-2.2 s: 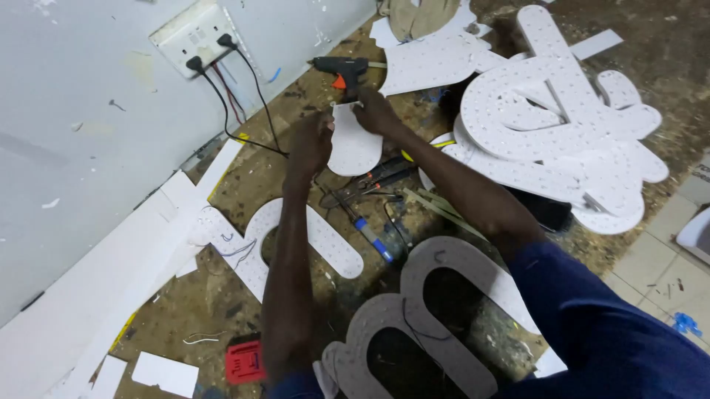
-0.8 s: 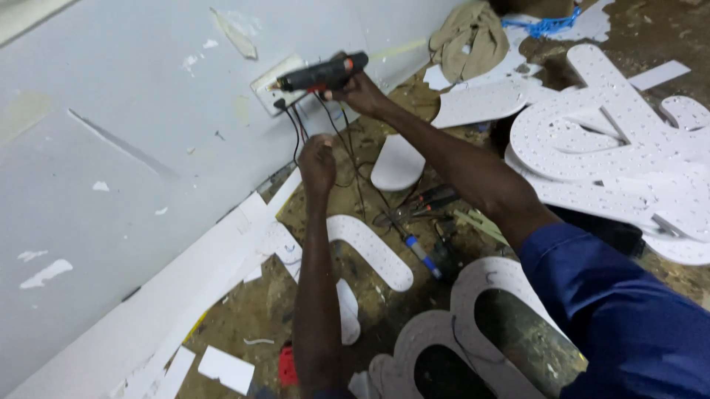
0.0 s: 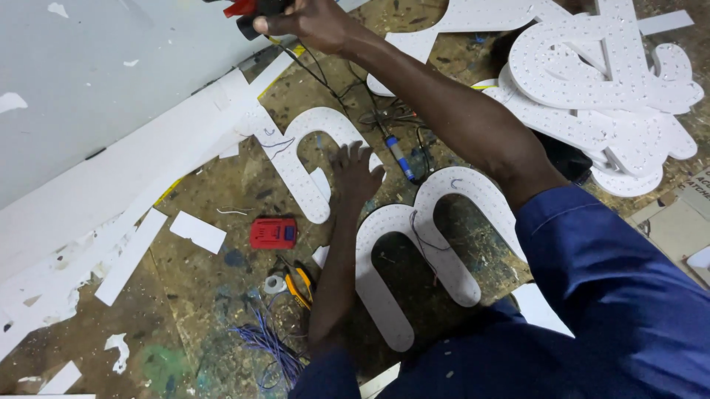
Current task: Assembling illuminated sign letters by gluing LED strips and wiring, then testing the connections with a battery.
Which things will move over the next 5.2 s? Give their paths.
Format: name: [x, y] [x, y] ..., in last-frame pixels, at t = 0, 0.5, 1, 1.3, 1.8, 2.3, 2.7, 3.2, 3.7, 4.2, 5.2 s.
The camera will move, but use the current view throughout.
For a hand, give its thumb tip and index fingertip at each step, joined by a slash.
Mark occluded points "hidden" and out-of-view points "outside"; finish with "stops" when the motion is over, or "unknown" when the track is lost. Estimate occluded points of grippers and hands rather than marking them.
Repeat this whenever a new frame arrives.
black hot glue gun with orange trigger: [255, 9] [235, 53] [212, 95] [277, 80] [417, 74] [544, 82] [596, 103] [565, 153] [477, 182] [462, 184] [457, 186]
left hand: [382, 167]/[372, 150] [351, 173]/[337, 154] [314, 114]/[256, 103] [281, 71]/[272, 59] [329, 42]/[325, 57] [491, 56]/[497, 17] [494, 162]/[519, 118] [493, 249]/[481, 239] [433, 254]/[427, 250] [411, 231]/[412, 221] [412, 223]/[411, 216]
right hand: [249, 25]/outside [246, 56]/[227, 25] [225, 104]/[198, 91] [288, 81]/[303, 90] [379, 115]/[378, 98] [485, 115]/[503, 78] [569, 136]/[560, 119] [561, 176]/[551, 169] [490, 192]/[483, 193] [477, 195]/[471, 198] [476, 195]/[461, 178]

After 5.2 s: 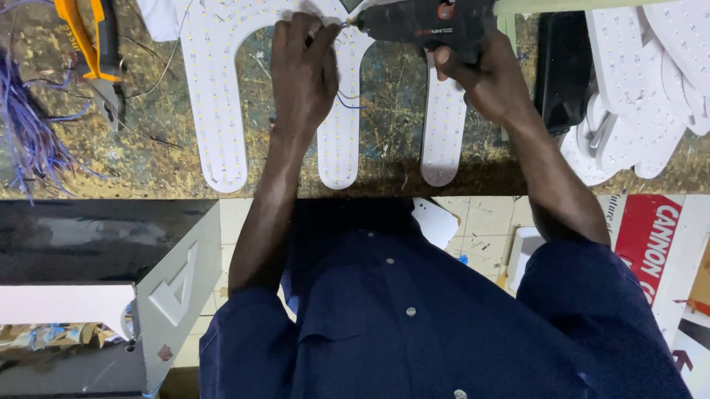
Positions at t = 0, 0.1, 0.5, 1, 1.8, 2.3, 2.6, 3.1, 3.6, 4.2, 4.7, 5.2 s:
black hot glue gun with orange trigger: [433, 22] [431, 25] [429, 22] [429, 24] [430, 25] [432, 29] [424, 24] [419, 22] [423, 18] [465, 22] [497, 21] [503, 33]
left hand: [333, 40]/[338, 28] [332, 41]/[339, 27] [331, 44]/[340, 31] [327, 43]/[338, 29] [324, 42]/[336, 30] [326, 41]/[337, 28] [323, 41]/[334, 28] [327, 39]/[335, 26] [324, 38]/[337, 27] [323, 38]/[335, 30] [318, 41]/[335, 34] [315, 39]/[331, 28]
right hand: [444, 62]/[447, 16] [441, 65]/[442, 18] [438, 62]/[430, 36] [436, 64]/[436, 21] [434, 62]/[432, 27] [434, 64]/[432, 35] [426, 57]/[427, 22] [421, 54]/[418, 23] [424, 52]/[420, 30] [466, 60]/[463, 37] [517, 48]/[498, 23] unknown

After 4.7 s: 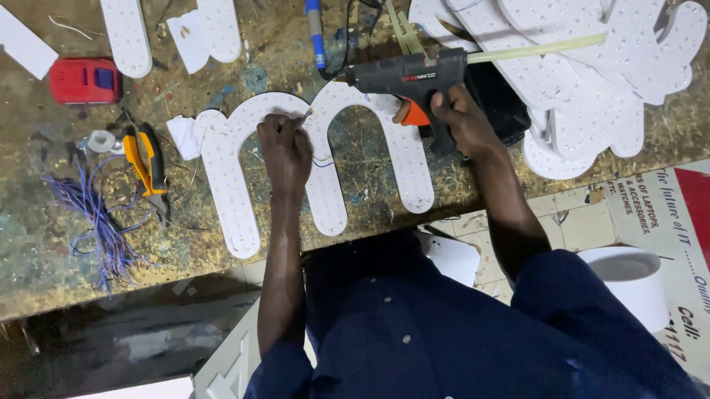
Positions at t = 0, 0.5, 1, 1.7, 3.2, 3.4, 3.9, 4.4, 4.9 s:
black hot glue gun with orange trigger: [416, 80] [422, 86] [428, 92] [426, 95] [433, 91] [439, 91] [437, 95] stops

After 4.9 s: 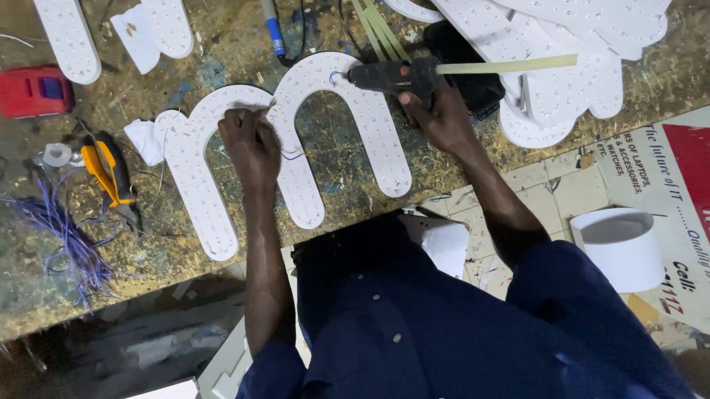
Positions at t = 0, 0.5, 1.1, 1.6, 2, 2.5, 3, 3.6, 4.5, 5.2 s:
black hot glue gun with orange trigger: [399, 76] [401, 73] [375, 71] [367, 72] [371, 68] [369, 72] [370, 74] [372, 77] [437, 96] [438, 128]
right hand: [403, 98]/[404, 74] [402, 89]/[404, 72] [379, 89]/[380, 84] [371, 93]/[377, 70] [373, 91]/[380, 64] [372, 91]/[379, 65] [375, 91]/[376, 73] [375, 93]/[377, 74] [442, 113]/[438, 116] [441, 148]/[441, 131]

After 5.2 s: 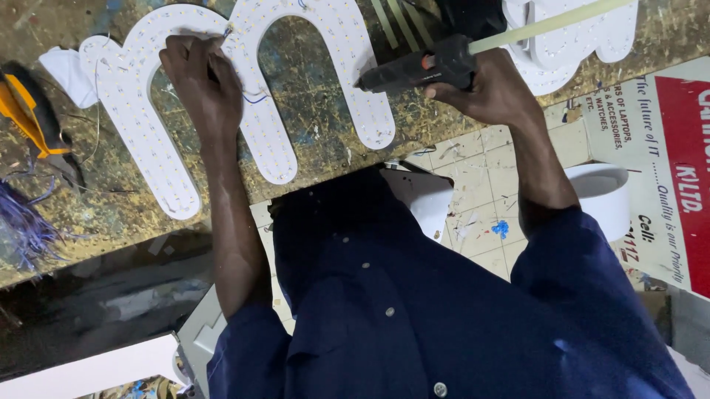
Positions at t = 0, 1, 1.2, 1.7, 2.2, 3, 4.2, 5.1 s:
black hot glue gun with orange trigger: [425, 69] [431, 67] [424, 80] [425, 78] [414, 97] [442, 140] stops
left hand: [208, 54]/[223, 43] [209, 54]/[223, 44] [208, 56]/[222, 45] [205, 55]/[219, 47] [220, 58]/[224, 44] [370, 157]/[356, 118] [363, 151]/[357, 128] [364, 152]/[357, 128]
right hand: [427, 93]/[428, 73] [431, 93]/[434, 67] [438, 106]/[438, 89] [437, 112]/[439, 92] [411, 128]/[416, 111] [445, 161]/[442, 139] [444, 158]/[454, 134] [441, 161]/[451, 118]

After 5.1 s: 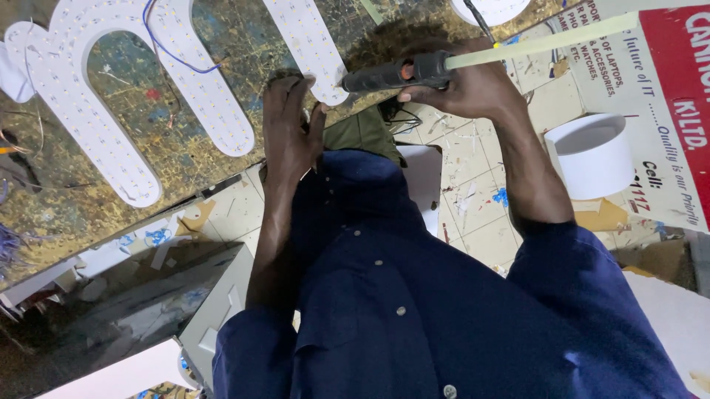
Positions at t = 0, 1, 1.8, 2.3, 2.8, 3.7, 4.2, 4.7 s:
black hot glue gun with orange trigger: [404, 73] [384, 78] [406, 65] [401, 64] outside outside [349, 5] outside
left hand: [324, 104]/[312, 80] [323, 104]/[295, 68] [323, 105]/[293, 66] [322, 103]/[295, 64] [275, 46]/outside [273, 52]/outside [274, 47]/outside [277, 51]/outside
right hand: [404, 100]/[409, 52] [389, 103]/[394, 74] [410, 90]/[417, 52] [406, 85]/[416, 44] [368, 23]/outside [369, 24]/outside [354, 35]/[358, 3] [357, 24]/outside

